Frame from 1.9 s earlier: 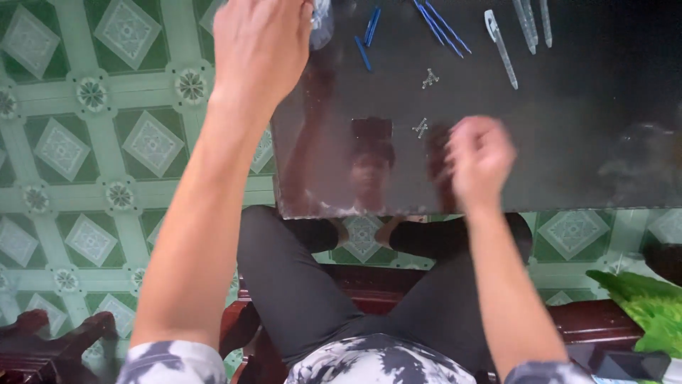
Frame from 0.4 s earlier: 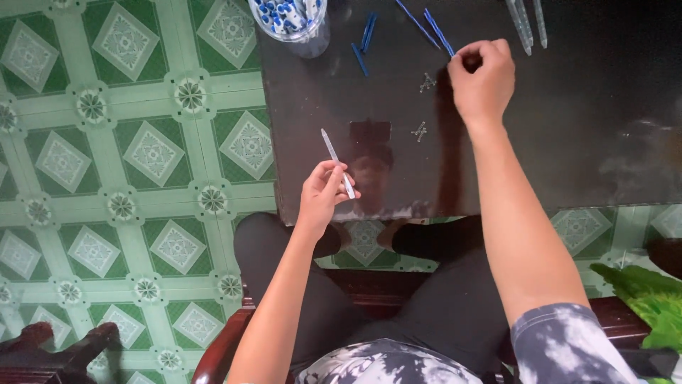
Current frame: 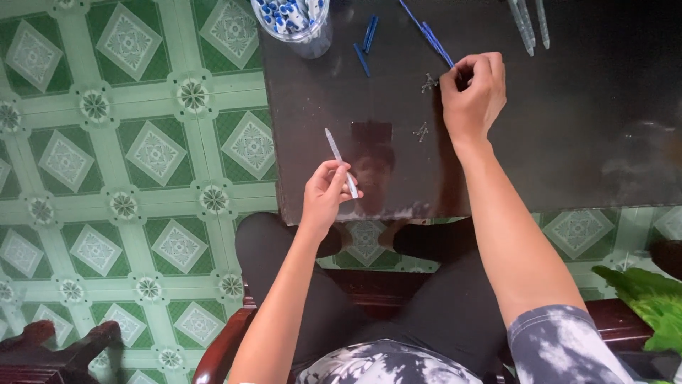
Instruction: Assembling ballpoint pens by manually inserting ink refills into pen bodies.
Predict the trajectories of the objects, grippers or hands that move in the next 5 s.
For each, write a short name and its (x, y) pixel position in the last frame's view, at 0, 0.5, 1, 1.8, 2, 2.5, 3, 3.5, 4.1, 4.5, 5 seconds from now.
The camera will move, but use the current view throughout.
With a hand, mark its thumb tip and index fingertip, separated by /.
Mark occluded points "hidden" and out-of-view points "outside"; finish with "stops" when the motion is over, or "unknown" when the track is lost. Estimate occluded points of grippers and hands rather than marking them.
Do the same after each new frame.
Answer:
clear pen barrel with white clip: (341, 163) (367, 96) (377, 137) (367, 118) (372, 119) (386, 123) (376, 127) (377, 129) (369, 126) (333, 118) (330, 122)
thin blue ink refill: (439, 46) (448, 39) (409, 140) hidden hidden hidden (385, 123) (388, 125) (381, 123) (374, 170) (376, 172)
small metal spring: (423, 130) (423, 130) (423, 130) (423, 130) (421, 132) (415, 120) (408, 106) (407, 108) hidden hidden hidden
left hand: (345, 168)/(351, 169) (363, 110)/(370, 114) (393, 132)/(393, 130) (365, 124)/(368, 124) (367, 125)/(369, 124) (373, 132)/(374, 131) (371, 135)/(373, 136) (371, 137)/(374, 138) (367, 131)/(370, 138) (346, 118)/(355, 106) (344, 124)/(351, 116)
right hand: (457, 74)/(458, 74) (466, 66)/(464, 64) (429, 139)/(426, 139) (417, 141)/(426, 128) (422, 141)/(429, 130) (429, 113)/(441, 103) (416, 99)/(421, 95) (416, 100)/(420, 94) (380, 127)/(382, 118) (370, 161)/(369, 153) (369, 163)/(368, 158)

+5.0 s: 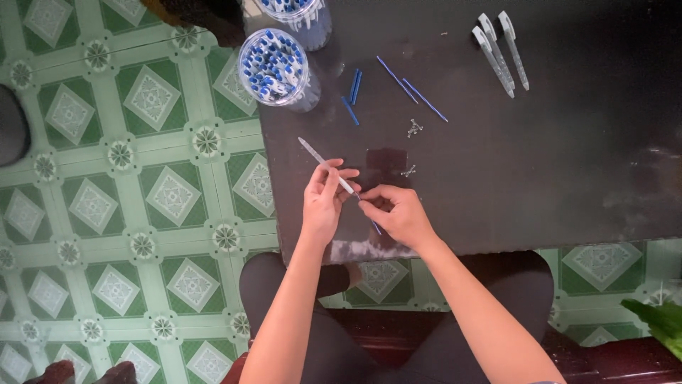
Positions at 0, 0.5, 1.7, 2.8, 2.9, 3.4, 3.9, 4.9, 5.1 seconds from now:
clear pen barrel with white clip: (326, 165) (335, 168) (276, 190) (296, 186) (296, 187) (296, 187) (299, 189) (315, 191) (331, 194)
thin blue ink refill: (369, 214) (373, 213) (319, 176) (355, 199) (355, 200) (355, 200) (355, 200) (363, 208) hidden
blue pen plunger: (350, 111) (350, 111) (359, 126) (395, 208) (394, 208) (394, 207) (389, 209) (389, 216) (390, 216)
left hand: (335, 169)/(343, 162) (348, 175)/(349, 171) (301, 180)/(292, 180) (328, 190)/(317, 186) (327, 190)/(316, 185) (327, 190)/(316, 185) (332, 193)/(322, 188) (358, 204)/(351, 201) (372, 212)/(365, 207)
right hand: (362, 205)/(361, 201) (364, 203)/(363, 197) (351, 124)/(356, 123) (390, 214)/(391, 206) (391, 213)/(391, 204) (393, 211)/(391, 203) (388, 214)/(387, 206) (378, 219)/(376, 216) (384, 223)/(387, 212)

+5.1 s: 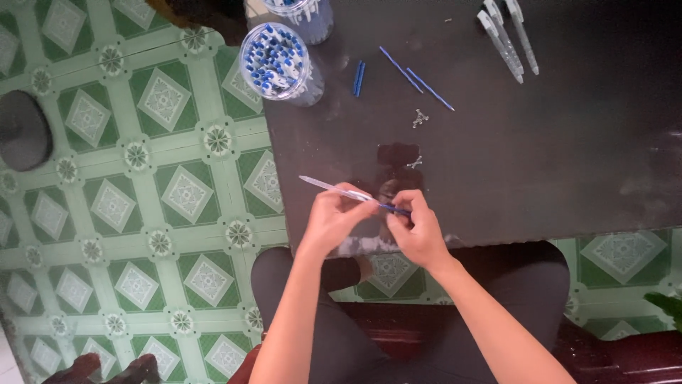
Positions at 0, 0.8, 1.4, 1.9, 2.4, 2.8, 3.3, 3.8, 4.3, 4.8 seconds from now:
clear pen barrel with white clip: (335, 189) (358, 187) (359, 190) (220, 75) (252, 75) hidden hidden hidden hidden hidden
thin blue ink refill: (430, 89) (430, 89) (430, 89) (430, 89) (430, 89) (430, 89) (446, 87) (354, 170) (340, 157) (331, 153)
clear pen barrel with white clip: (500, 46) (500, 46) (500, 46) (500, 46) (500, 46) (500, 46) (500, 46) (500, 46) (508, 43) (384, 123)
left hand: (377, 206)/(370, 201) (388, 202)/(386, 203) (384, 199)/(385, 196) (227, 128)/(234, 114) (264, 75)/(261, 69) (351, 176)/(351, 184) (369, 181)/(368, 182) (352, 157)/(366, 182) (344, 154)/(363, 169) (345, 142)/(352, 142)
right hand: (390, 217)/(392, 206) (399, 211)/(394, 204) (397, 207)/(397, 202) (394, 206)/(392, 203) (397, 201)/(394, 202) (444, 116)/(451, 106) (458, 115)/(457, 117) (510, 74)/(504, 70) (538, 67)/(535, 69) (421, 132)/(422, 134)

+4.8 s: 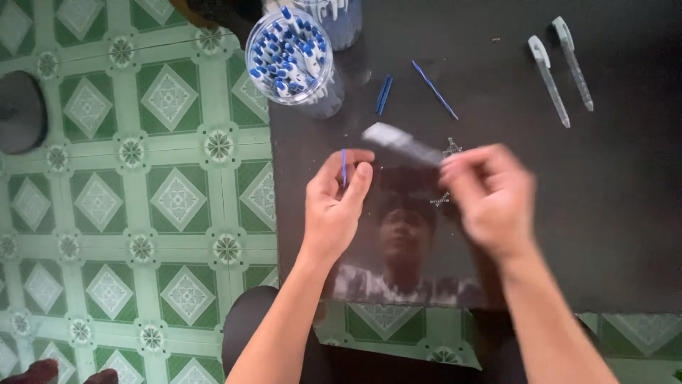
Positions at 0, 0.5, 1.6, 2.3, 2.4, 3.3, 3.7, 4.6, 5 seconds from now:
thin blue ink refill: (344, 176) (348, 181) (358, 178) (383, 167) (416, 183) (390, 177) (421, 180) (437, 212) (423, 216)
clear pen barrel with white clip: (410, 147) (412, 184) (386, 187) (396, 187) (395, 187) (393, 182) (399, 183) (360, 145) (364, 153)
small metal spring: (443, 198) (443, 198) (441, 197) (421, 186) (436, 178) (436, 193) (473, 168) hidden hidden
left hand: (363, 165)/(371, 166) (384, 188)/(382, 178) (366, 203)/(361, 191) (380, 179)/(396, 176) (400, 193)/(407, 184) (372, 167)/(376, 168) (402, 184)/(402, 185) (367, 165)/(367, 158) (371, 167)/(374, 159)
right hand: (455, 162)/(456, 166) (453, 181)/(452, 175) (450, 203)/(451, 200) (424, 199)/(419, 179) (443, 187)/(437, 174) (441, 193)/(435, 186) (468, 174)/(465, 166) (427, 194)/(424, 191) (413, 208)/(410, 204)

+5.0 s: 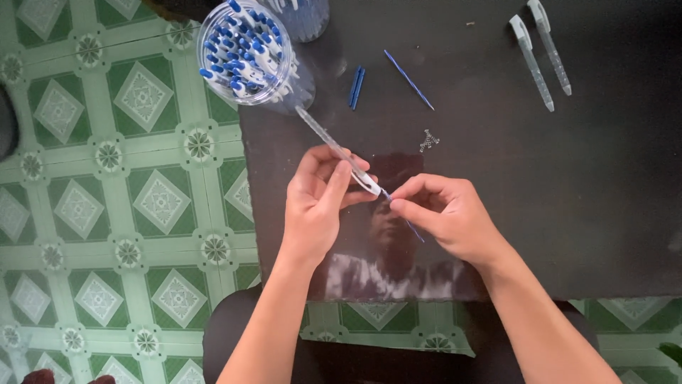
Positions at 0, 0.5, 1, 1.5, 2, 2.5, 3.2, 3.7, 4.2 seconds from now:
thin blue ink refill: (401, 213) (410, 217) (388, 202) (359, 183) (290, 168) (298, 170) (347, 186) (354, 190) hidden
clear pen barrel with white clip: (338, 150) (348, 164) (378, 186) (286, 161) (202, 158) (216, 156) (280, 159) (289, 160) (336, 176)
blue pen plunger: (359, 89) (359, 89) (359, 89) (359, 89) (358, 87) (369, 158) (390, 203) (390, 207) (386, 202)
left hand: (343, 165)/(347, 156) (380, 187)/(382, 176) (406, 204)/(410, 195) (327, 172)/(329, 162) (255, 162)/(255, 160) (267, 162)/(266, 160) (317, 172)/(322, 166) (327, 177)/(331, 169) (373, 194)/(371, 189)
right hand: (391, 205)/(387, 201) (391, 201)/(395, 189) (430, 171)/(419, 191) (442, 125)/(438, 122) (341, 116)/(367, 68) (376, 174)/(372, 150) (393, 210)/(392, 200) (393, 212)/(389, 203) (390, 210)/(391, 207)

